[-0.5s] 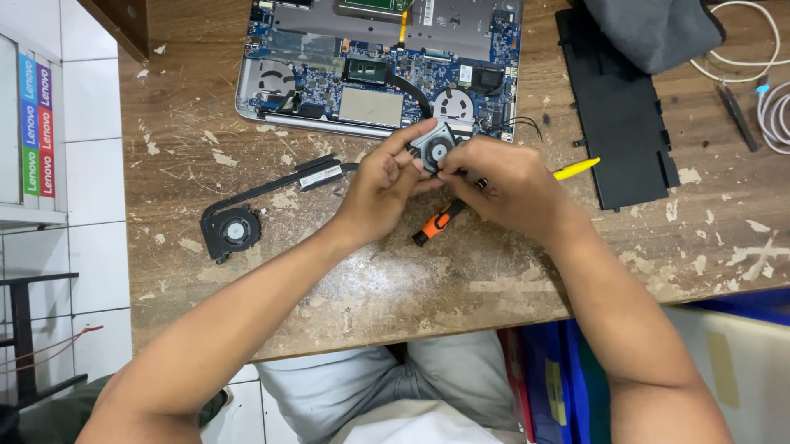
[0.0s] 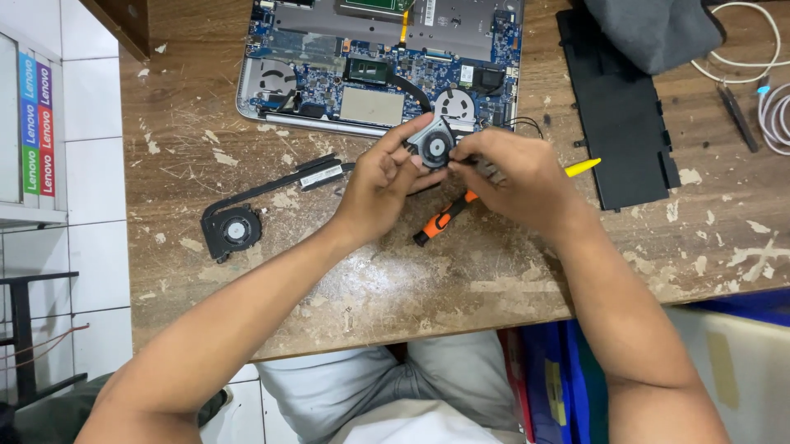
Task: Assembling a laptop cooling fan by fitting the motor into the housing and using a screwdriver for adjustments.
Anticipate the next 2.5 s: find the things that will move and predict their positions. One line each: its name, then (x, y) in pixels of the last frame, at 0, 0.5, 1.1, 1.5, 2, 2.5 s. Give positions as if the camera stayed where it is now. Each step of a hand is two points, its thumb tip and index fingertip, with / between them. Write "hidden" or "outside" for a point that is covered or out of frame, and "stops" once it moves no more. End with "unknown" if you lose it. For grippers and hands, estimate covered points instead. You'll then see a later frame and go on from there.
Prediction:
left hand: (416, 159)/(430, 112) (427, 168)/(445, 124) (424, 174)/(444, 130) (425, 166)/(444, 124) (423, 169)/(444, 125) (422, 171)/(440, 135)
right hand: (459, 166)/(457, 161) (477, 133)/(483, 134) (455, 159)/(460, 149) (463, 141)/(465, 134) (449, 148)/(466, 127) (459, 125)/(469, 101)

